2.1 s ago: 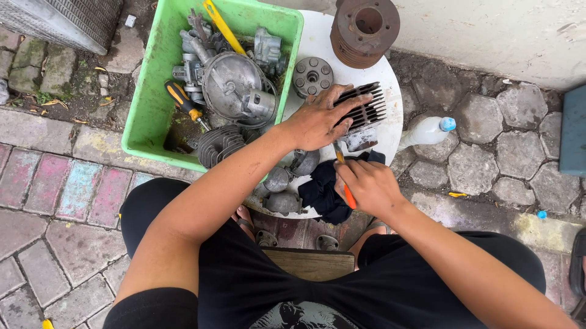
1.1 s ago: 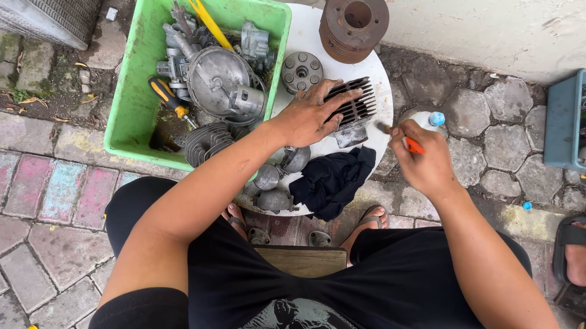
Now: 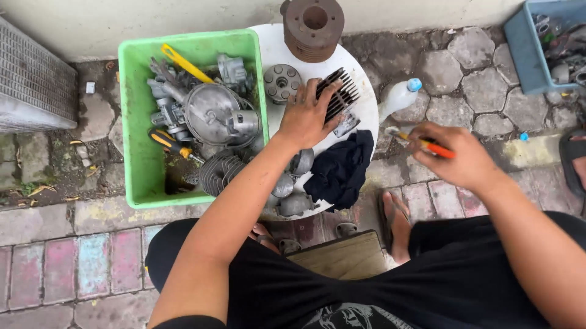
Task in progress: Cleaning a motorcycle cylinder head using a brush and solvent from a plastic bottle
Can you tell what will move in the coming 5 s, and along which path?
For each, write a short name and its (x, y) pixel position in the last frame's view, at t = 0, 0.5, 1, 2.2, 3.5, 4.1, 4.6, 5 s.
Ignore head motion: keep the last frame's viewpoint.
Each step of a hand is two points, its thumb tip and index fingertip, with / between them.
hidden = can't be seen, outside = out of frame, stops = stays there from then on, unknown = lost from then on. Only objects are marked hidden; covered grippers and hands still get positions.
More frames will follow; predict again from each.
orange-handled brush: (421, 143) (435, 133) (394, 133) (386, 138) (383, 140) (400, 141) (403, 153) (394, 148)
dark finned cylinder head: (338, 98) (341, 103) (352, 106) (350, 107) (359, 108) (358, 108) (344, 117) (345, 114)
left hand: (342, 114)/(337, 81) (342, 122)/(342, 84) (363, 75)/(342, 82) (359, 78)/(337, 86) (366, 77)/(347, 85) (365, 81)/(347, 90) (332, 79)/(316, 82) (330, 86)/(313, 85)
right hand: (415, 147)/(412, 136) (437, 123)/(438, 129) (395, 131)/(392, 134) (387, 134)/(383, 137) (381, 134)/(377, 136) (400, 137)/(394, 138) (400, 147)/(397, 150) (396, 144)/(390, 150)

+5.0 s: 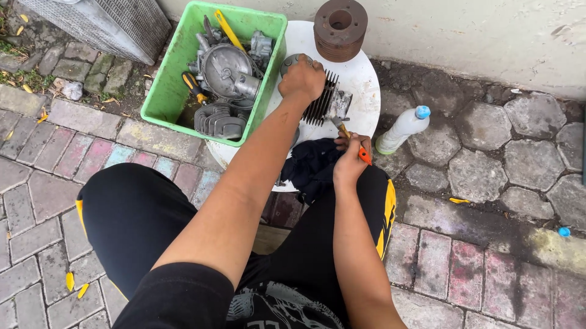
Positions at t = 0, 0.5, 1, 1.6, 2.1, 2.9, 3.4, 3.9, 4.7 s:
orange-handled brush: (353, 142) (345, 141) (343, 136) (347, 137) (325, 144) (322, 146) (330, 146) (331, 143) (331, 141)
right hand: (355, 137)/(349, 142) (349, 138)/(341, 139) (349, 134)/(342, 139) (351, 133)/(341, 137) (327, 138)/(320, 142) (327, 138)/(318, 141) (335, 139)/(324, 140) (334, 138)/(323, 136) (334, 137)/(323, 135)

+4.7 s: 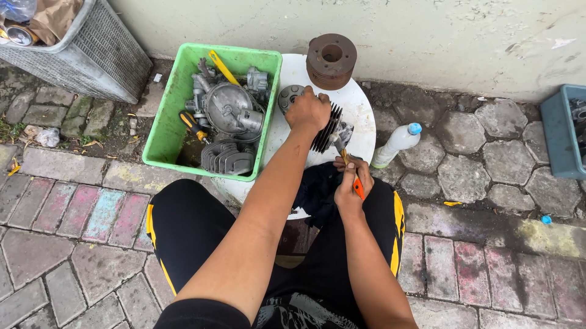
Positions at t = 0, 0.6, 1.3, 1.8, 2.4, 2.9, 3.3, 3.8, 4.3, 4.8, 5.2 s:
orange-handled brush: (350, 168) (352, 166) (364, 138) (348, 162) (350, 128) (350, 117) (341, 154) (344, 152) (358, 126) (369, 101) (368, 107)
left hand: (321, 96)/(313, 101) (321, 96)/(314, 101) (320, 95)/(313, 99) (321, 96)/(315, 99) (325, 99)/(316, 99) (328, 97)/(318, 98) (327, 98)/(315, 88) (324, 100)/(315, 99) (329, 95)/(319, 96) stops
right hand: (353, 164)/(341, 163) (352, 156)/(343, 156) (360, 131)/(352, 132) (347, 151)/(339, 150) (344, 125)/(341, 131) (345, 117)/(347, 129) (335, 148)/(337, 151) (335, 149)/(339, 151) (347, 129)/(347, 134) (358, 105)/(356, 110) (356, 107)/(358, 117)

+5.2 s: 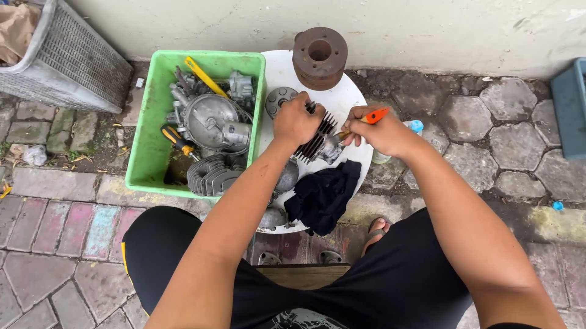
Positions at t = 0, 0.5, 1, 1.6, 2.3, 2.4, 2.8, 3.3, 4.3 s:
orange-handled brush: (361, 124) (351, 123) (328, 135) (351, 132) (327, 138) (325, 138) (344, 123) (347, 106) (345, 136)
dark finned cylinder head: (318, 139) (313, 141) (298, 154) (301, 149) (299, 147) (297, 147) (316, 139) stops
left hand: (318, 105)/(309, 107) (308, 111)/(298, 113) (285, 128)/(276, 129) (297, 120)/(282, 122) (294, 114)/(278, 116) (293, 114)/(276, 116) (301, 120)/(292, 126) (310, 113)/(299, 113) (312, 111)/(301, 113)
right hand: (347, 125)/(351, 135) (340, 124)/(341, 135) (322, 134)/(323, 143) (328, 119)/(332, 130) (302, 117)/(311, 131) (304, 117)/(310, 129) (317, 105)/(327, 112) (337, 107)/(347, 111) (341, 138)/(338, 146)

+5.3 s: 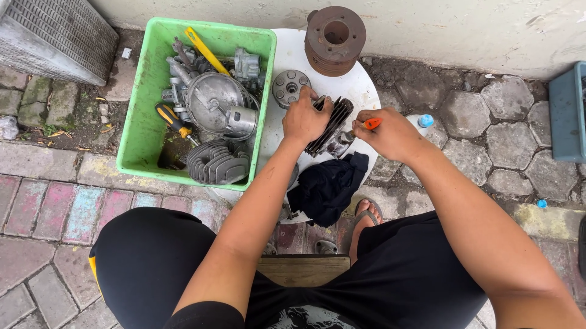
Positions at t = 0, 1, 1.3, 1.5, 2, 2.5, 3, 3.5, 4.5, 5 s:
orange-handled brush: (360, 130) (358, 129) (359, 132) (358, 133) (368, 116) (378, 114) (380, 107) (378, 110) (374, 107) (356, 116)
right hand: (356, 128)/(359, 134) (349, 128)/(354, 136) (352, 128)/(357, 137) (354, 126)/(357, 136) (361, 113)/(362, 126) (370, 110)/(368, 121) (375, 100)/(371, 110) (369, 106)/(365, 115) (368, 108)/(357, 107) (338, 103)/(343, 100)

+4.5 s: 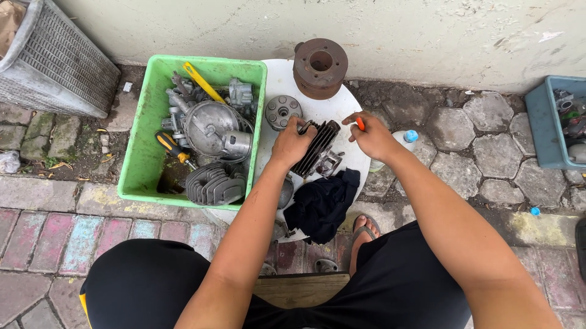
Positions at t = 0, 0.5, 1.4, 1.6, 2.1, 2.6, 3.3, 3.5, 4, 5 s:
orange-handled brush: (361, 125) (346, 134) (315, 149) (347, 124) (357, 146) (358, 148) (357, 145) (361, 139) (353, 148) (345, 164)
dark finned cylinder head: (318, 149) (316, 152) (305, 154) (317, 152) (320, 149) stops
left hand: (313, 127)/(304, 125) (314, 126)/(301, 127) (302, 124)/(293, 124) (311, 125)/(296, 125) (316, 121)/(299, 120) stops
right hand: (355, 126)/(345, 125) (327, 123)/(333, 120) (309, 151)/(306, 138) (329, 121)/(327, 126) (348, 144)/(350, 151) (357, 148)/(351, 149) (352, 139)/(348, 144) (357, 133)/(355, 137) (351, 142)/(346, 150) (338, 164)/(341, 165)

